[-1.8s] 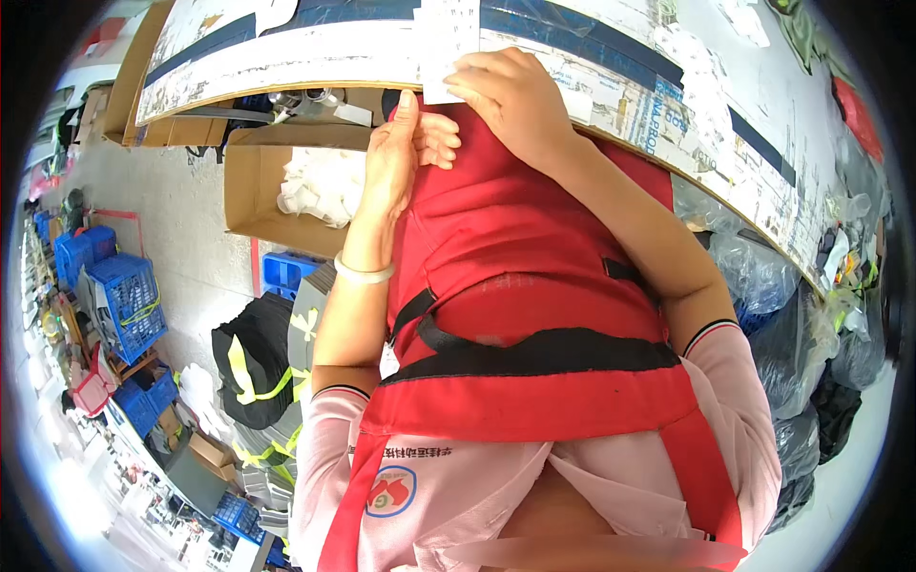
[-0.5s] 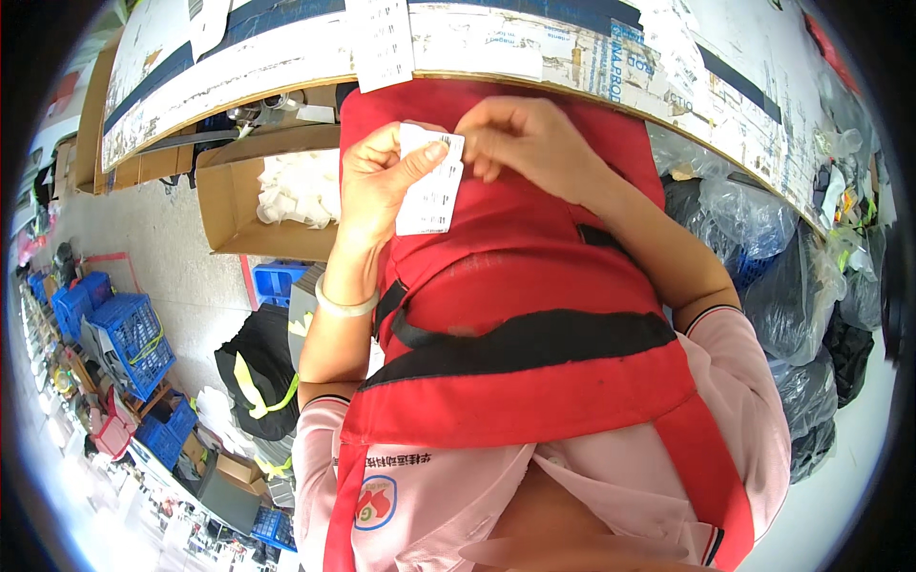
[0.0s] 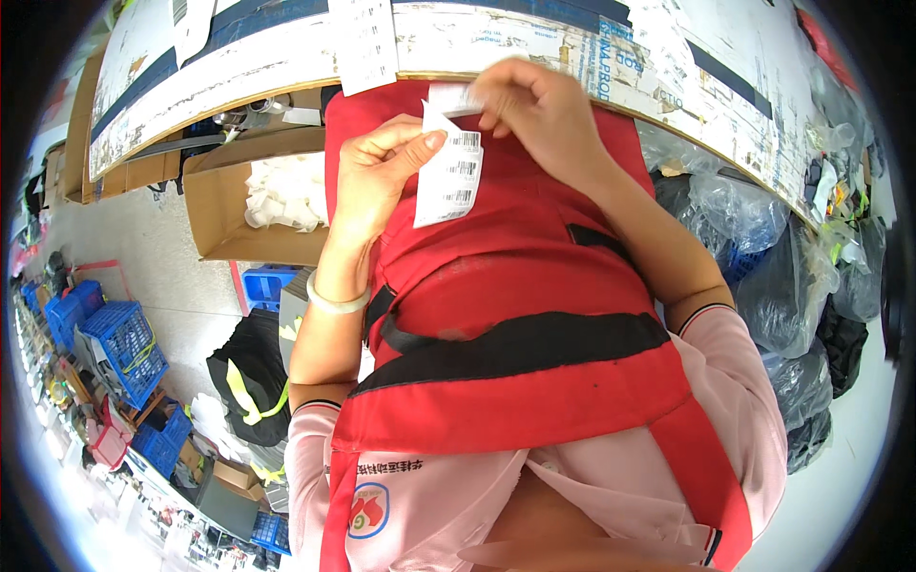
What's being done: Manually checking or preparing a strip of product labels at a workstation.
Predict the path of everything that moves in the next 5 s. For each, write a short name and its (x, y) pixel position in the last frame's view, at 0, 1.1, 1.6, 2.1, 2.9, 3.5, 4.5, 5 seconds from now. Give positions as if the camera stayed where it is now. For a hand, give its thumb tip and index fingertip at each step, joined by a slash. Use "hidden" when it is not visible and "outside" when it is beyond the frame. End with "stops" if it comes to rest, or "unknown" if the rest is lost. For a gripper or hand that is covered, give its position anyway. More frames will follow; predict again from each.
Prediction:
white barcode label strip: (448, 172) (439, 164) (442, 164) (444, 164) (455, 148) (465, 152) (437, 161) (437, 162)
small barcode sticker: (455, 99) (480, 57) (480, 53) (478, 53) (651, 66) hidden hidden hidden
small barcode sticker: hidden hidden hidden hidden hidden (477, 124) (488, 52) (485, 53)
left hand: (439, 142)/(447, 132) (426, 128)/(435, 124) (427, 129)/(436, 125) (431, 130)/(438, 123) (437, 114)/(447, 109) (456, 130)/(460, 116) (423, 106)/(440, 117) unknown
right hand: (479, 95)/(475, 95) (505, 47)/(510, 60) (506, 47)/(509, 59) (499, 49)/(505, 61) (662, 74)/(675, 86) (501, 118)/(494, 120) (513, 45)/(517, 55) (510, 46)/(512, 55)

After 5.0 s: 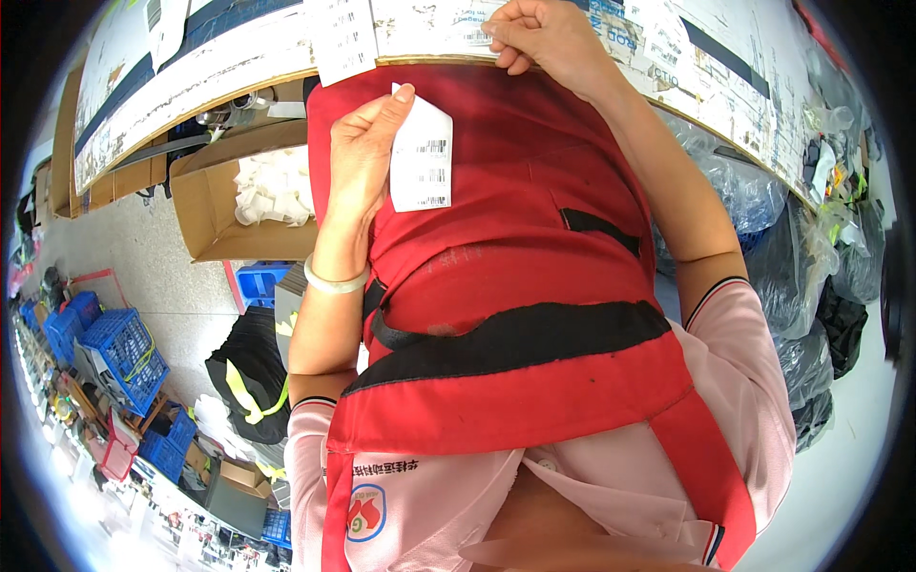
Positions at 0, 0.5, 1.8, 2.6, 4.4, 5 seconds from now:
white barcode label strip: (422, 150) (422, 151) (427, 141) (443, 157) hidden (425, 146)
small barcode sticker: hidden hidden hidden (428, 133) (458, 34) (621, 29)
right hand: (495, 26)/(497, 36) (494, 27)/(497, 37) (511, 110)/(507, 105) (463, 117)/(460, 112) (484, 27)/(489, 39) (641, 37)/(638, 38)

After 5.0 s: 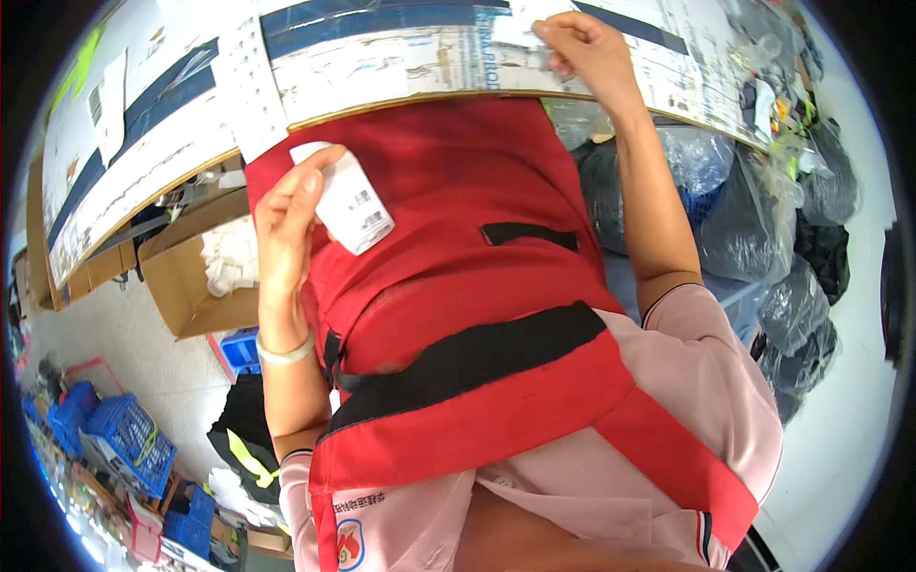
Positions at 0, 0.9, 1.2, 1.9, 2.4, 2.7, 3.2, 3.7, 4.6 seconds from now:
white barcode label strip: (346, 197) (354, 185) (358, 179) (357, 192) (359, 193) (361, 194) (363, 195) (357, 198) (342, 167)
small barcode sticker: hidden (344, 175) (362, 171) (369, 83) (366, 84) (366, 85) (362, 85) (471, 42) hidden
left hand: (319, 170)/(339, 152) (359, 182)/(358, 157) (346, 173)/(361, 166) (332, 158)/(357, 160) (339, 160)/(358, 160) (342, 161)/(362, 161) (344, 162)/(362, 162) (343, 177)/(354, 159) (358, 184)/(358, 163)
right hand: (537, 34)/(536, 36) (372, 163)/(377, 166) (382, 144)/(380, 140) (391, 66)/(397, 75) (387, 69)/(395, 77) (387, 68)/(395, 76) (382, 73)/(393, 79) (500, 40)/(498, 44) (377, 166)/(379, 163)

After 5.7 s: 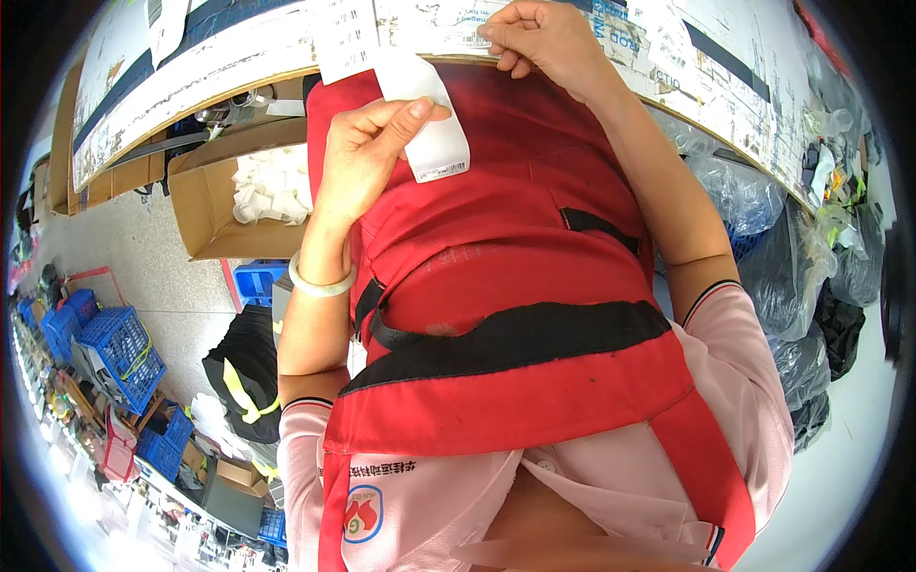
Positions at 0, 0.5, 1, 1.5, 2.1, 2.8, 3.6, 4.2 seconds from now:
small barcode sticker: (464, 39) (463, 37) (459, 38) (656, 44) hidden hidden hidden hidden
small barcode sticker: (441, 169) (445, 170) (445, 175) (455, 173) (460, 157) (474, 68) (463, 38) (459, 36)
left hand: (427, 106)/(441, 113) (429, 113)/(444, 118) (435, 116)/(446, 121) (436, 123)/(445, 114) (445, 127)/(454, 106) (427, 132)/(439, 141) (426, 121)/(438, 125) (430, 125)/(442, 127)
right hand: (491, 29)/(493, 39) (488, 28)/(492, 39) (485, 30)/(489, 41) (665, 52)/(665, 56) (492, 149)/(490, 145) (496, 66)/(491, 66) (488, 26)/(494, 39) (487, 28)/(491, 38)

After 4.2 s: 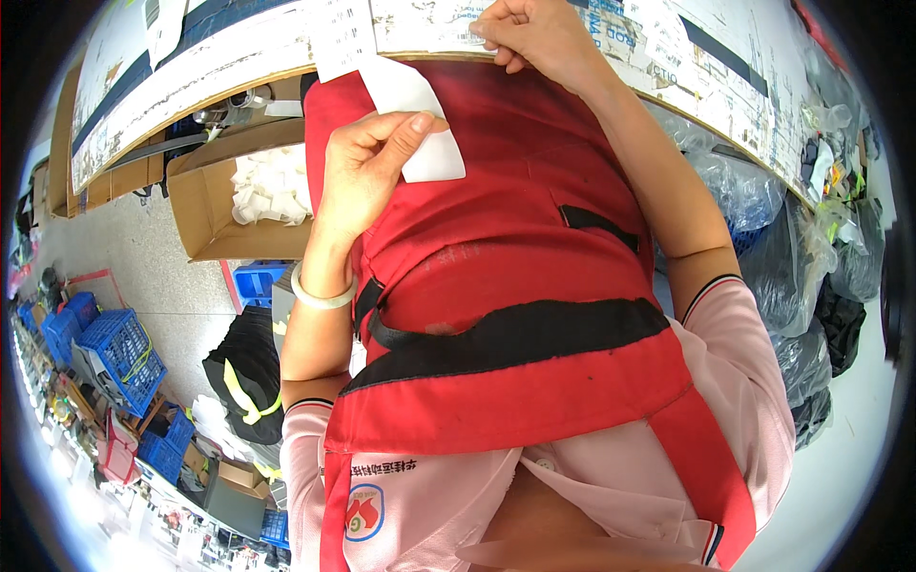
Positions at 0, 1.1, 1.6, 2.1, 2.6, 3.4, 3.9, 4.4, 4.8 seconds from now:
white barcode label strip: (417, 119) (250, 217) hidden hidden hidden hidden hidden hidden hidden
white barcode label strip: (342, 30) (342, 30) (342, 30) (333, 6) outside (425, 121) (398, 133) (416, 133) (425, 131)
small barcode sticker: (455, 33) (650, 37) hidden hidden hidden hidden hidden hidden hidden
small barcode sticker: hidden hidden hidden hidden hidden (419, 86) (415, 101) (432, 93) (462, 38)
left hand: (427, 121)/(439, 124) (256, 240)/(259, 226) (281, 136)/(289, 132) (326, 21)/(294, 7) (299, 34)/(286, 15) (429, 94)/(436, 92) (419, 103)/(425, 91) (441, 107)/(440, 100) (419, 111)/(424, 101)
right hand: (482, 24)/(487, 34) (647, 48)/(669, 41) (649, 48)/(647, 34) (508, 95)/(503, 89) (469, 61)/(459, 54) (465, 77)/(459, 84) (440, 112)/(428, 127) (467, 85)/(457, 94) (498, 32)/(495, 39)

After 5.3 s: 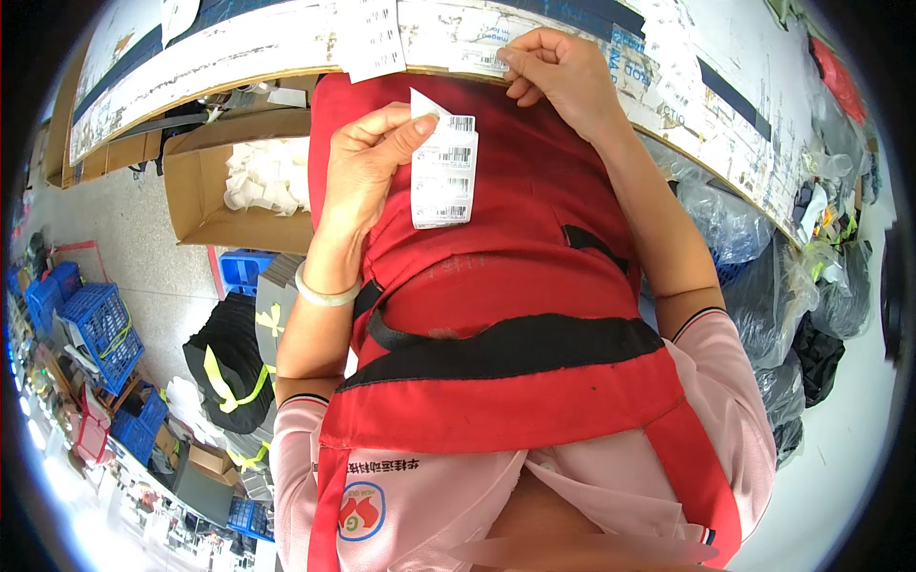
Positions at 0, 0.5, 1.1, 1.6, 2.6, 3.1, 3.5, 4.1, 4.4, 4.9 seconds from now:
white barcode label strip: (444, 166) (444, 165) (443, 166) (440, 165) (445, 157) (425, 164) stops
small barcode sticker: (454, 123) (455, 122) (454, 123) (453, 124) (481, 123) (438, 145) (485, 61) (477, 59) stops
left hand: (428, 125)/(436, 117) (430, 123)/(437, 116) (428, 123)/(435, 118) (427, 122)/(434, 118) (451, 124)/(455, 111) (407, 90)/(426, 102) (412, 99)/(428, 114) stops
right hand: (508, 55)/(505, 60) (504, 53)/(502, 60) (503, 52)/(501, 60) (502, 54)/(501, 60) (561, 107)/(554, 100) (464, 164)/(471, 155) (512, 54)/(507, 57) (510, 53)/(511, 62) (509, 53)/(509, 62) (502, 51)/(505, 61)

